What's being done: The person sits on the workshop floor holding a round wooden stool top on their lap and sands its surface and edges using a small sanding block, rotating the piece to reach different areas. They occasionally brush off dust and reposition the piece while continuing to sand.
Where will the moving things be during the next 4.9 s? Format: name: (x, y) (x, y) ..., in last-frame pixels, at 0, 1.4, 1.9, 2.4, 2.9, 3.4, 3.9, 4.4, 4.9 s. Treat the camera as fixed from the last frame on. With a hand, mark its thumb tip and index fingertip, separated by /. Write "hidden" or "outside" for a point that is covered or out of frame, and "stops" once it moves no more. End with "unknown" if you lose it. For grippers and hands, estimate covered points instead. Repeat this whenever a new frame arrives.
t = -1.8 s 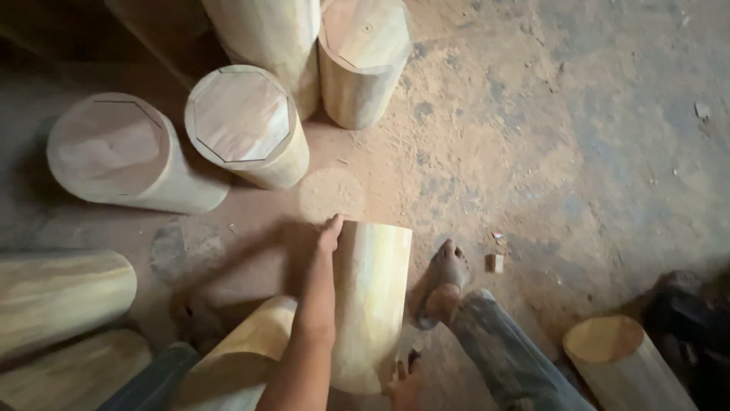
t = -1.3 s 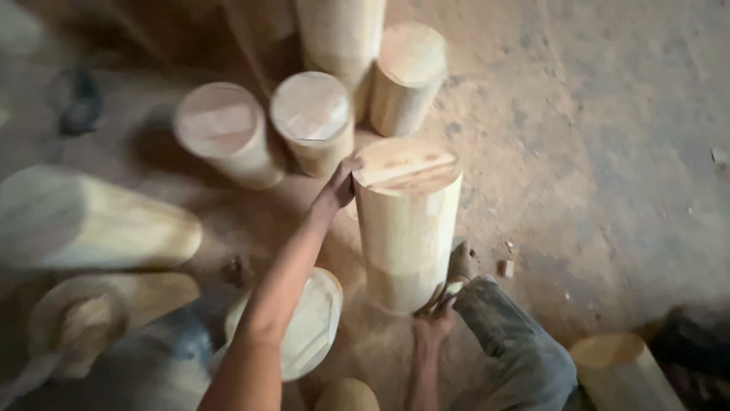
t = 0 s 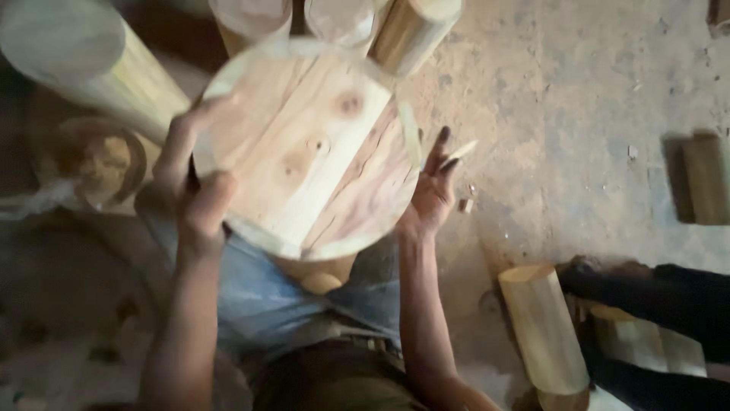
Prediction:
large wooden cylinder stool: (308, 151) hidden (282, 125) (279, 123) (280, 126) (278, 121) (284, 129) (282, 129) (289, 126)
small dark flat scraper (sanding block): (457, 155) (366, 119) (457, 145) (366, 134) (365, 123) (393, 114) (386, 145) (421, 148) (373, 187)
right hand: (459, 167)/(450, 144) (390, 139)/(386, 124) (471, 160)/(463, 149) (380, 163)/(361, 138) (376, 138)/(367, 123) (418, 131)/(410, 119) (411, 163)/(387, 145) (447, 141)/(422, 142) (378, 186)/(375, 178)

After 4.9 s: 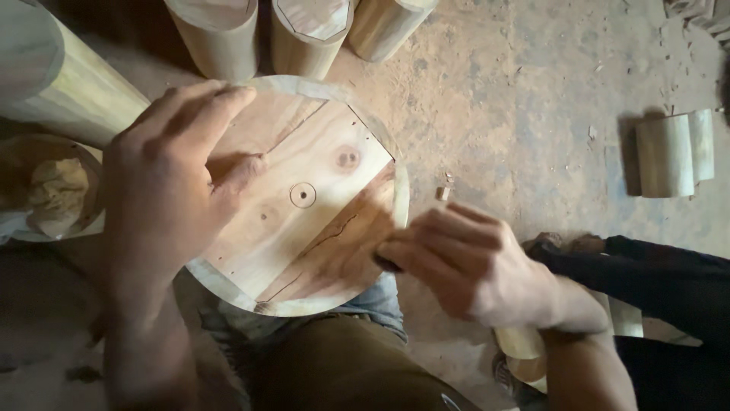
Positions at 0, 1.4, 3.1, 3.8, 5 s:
large wooden cylinder stool: (300, 198) (270, 188) hidden (293, 194) (294, 192)
small dark flat scraper (sanding block): (387, 256) (324, 289) (398, 245) (393, 223) (347, 214)
left hand: (260, 160)/(244, 89) (221, 149)/(214, 82) unknown
right hand: (391, 255)/(388, 246) (349, 290)/(340, 272) (423, 261)/(421, 240) (411, 240)/(414, 218) (358, 233)/(355, 222)

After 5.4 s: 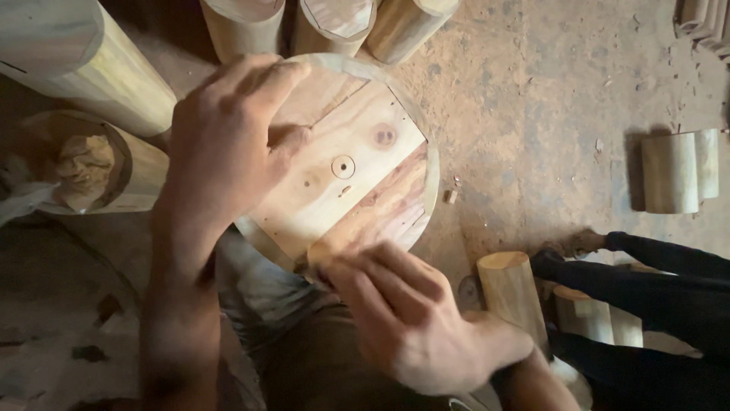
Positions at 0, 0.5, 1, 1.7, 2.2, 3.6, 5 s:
small dark flat scraper (sanding block): (316, 267) (358, 214) (376, 249) (335, 292) (385, 249) (414, 220) (454, 243)
right hand: (341, 275)/(333, 265) (366, 218)/(358, 220) (380, 233)/(381, 232) (373, 305)/(356, 288) (399, 245)/(389, 247) (418, 235)/(418, 222) (474, 251)/(471, 243)

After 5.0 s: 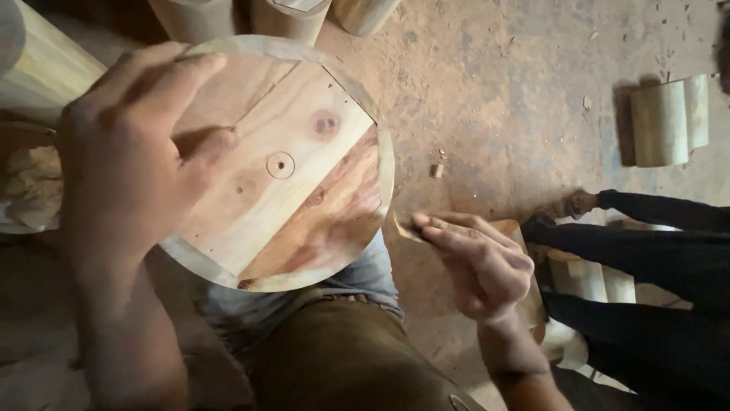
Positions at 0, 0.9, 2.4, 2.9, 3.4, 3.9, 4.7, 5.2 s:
large wooden cylinder stool: (278, 166) (281, 165) (273, 165) (264, 170) (264, 165) (262, 153) (258, 172) (265, 170)
small dark flat scraper (sanding block): (411, 229) (349, 237) (451, 71) (436, 169) (375, 225) (404, 177) (375, 217) (401, 46)
left hand: (234, 134)/(213, 61) (231, 129)/(212, 70) (185, 166)/(165, 70) (172, 124)/(207, 54) (188, 177)/(183, 131) (162, 127)/(188, 103) (159, 119)/(202, 48) (156, 225)/(135, 160)
right hand: (434, 236)/(428, 229) (364, 242)/(365, 238) (463, 89)/(444, 92) (449, 172)/(447, 156) (401, 260)/(387, 250) (401, 185)/(396, 177) (380, 229)/(385, 212) (429, 65)/(407, 63)

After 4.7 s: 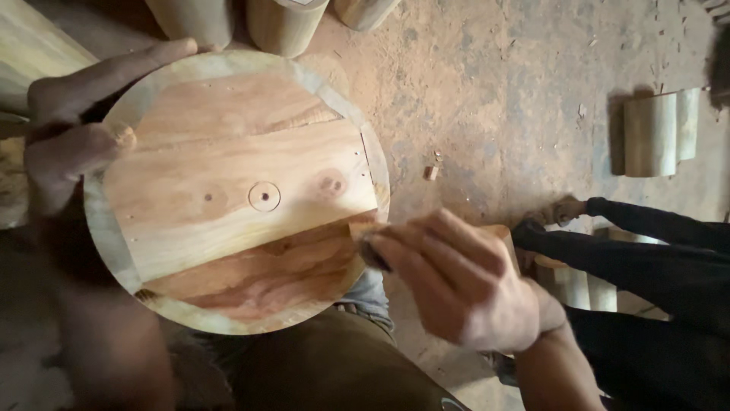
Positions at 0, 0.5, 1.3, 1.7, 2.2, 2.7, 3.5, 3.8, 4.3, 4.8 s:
small dark flat scraper (sanding block): (370, 245) (404, 59) (380, 250) (390, 245) (346, 280) (373, 257) (312, 352) (378, 258) (394, 214) (381, 236)
left hand: (130, 138)/(183, 55) (125, 259)/(102, 182) (133, 148)/(142, 61) (192, 132)/(169, 46) (194, 135)/(171, 45) (198, 131)/(170, 38) (196, 129)/(171, 41) (191, 131)/(166, 37) (191, 129)/(170, 45) (194, 130)/(173, 40)
right hand: (374, 259)/(379, 241) (433, 80)/(409, 77) (392, 261)/(390, 256) (409, 262)/(389, 245) (355, 287)/(353, 271) (392, 276)/(381, 264) (315, 350)/(320, 331) (409, 272)/(395, 268) (396, 223)/(399, 213) (413, 249)/(397, 247)

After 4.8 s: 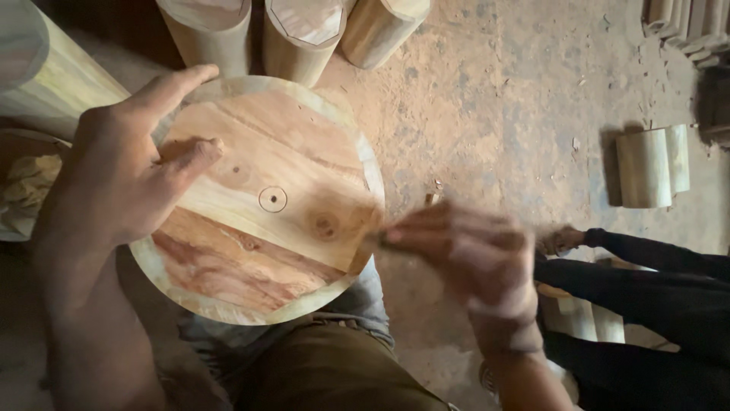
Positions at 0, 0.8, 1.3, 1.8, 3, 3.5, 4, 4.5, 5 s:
large wooden cylinder stool: (260, 200) (258, 200) (260, 201) (262, 202) (256, 201) (275, 183) (310, 218) (316, 224) (317, 222)
small dark flat scraper (sanding block): (382, 239) (365, 176) (377, 267) (333, 184) (448, 162) (400, 47) (427, 83) (399, 208) (311, 205)
left hand: (220, 145)/(209, 70) (217, 147)/(208, 70) (220, 148)/(207, 70) (224, 148)/(211, 67) (192, 128)/(205, 67) (178, 206)/(153, 160) (174, 271)/(189, 198) (206, 209)/(202, 172) (208, 200)/(208, 170)
right hand: (411, 250)/(397, 249) (380, 181)/(377, 176) (378, 272)/(375, 252) (329, 196)/(327, 188) (457, 166)/(442, 157) (396, 49)/(383, 46) (440, 94)/(432, 85) (422, 208)/(424, 199) (333, 239)/(317, 204)

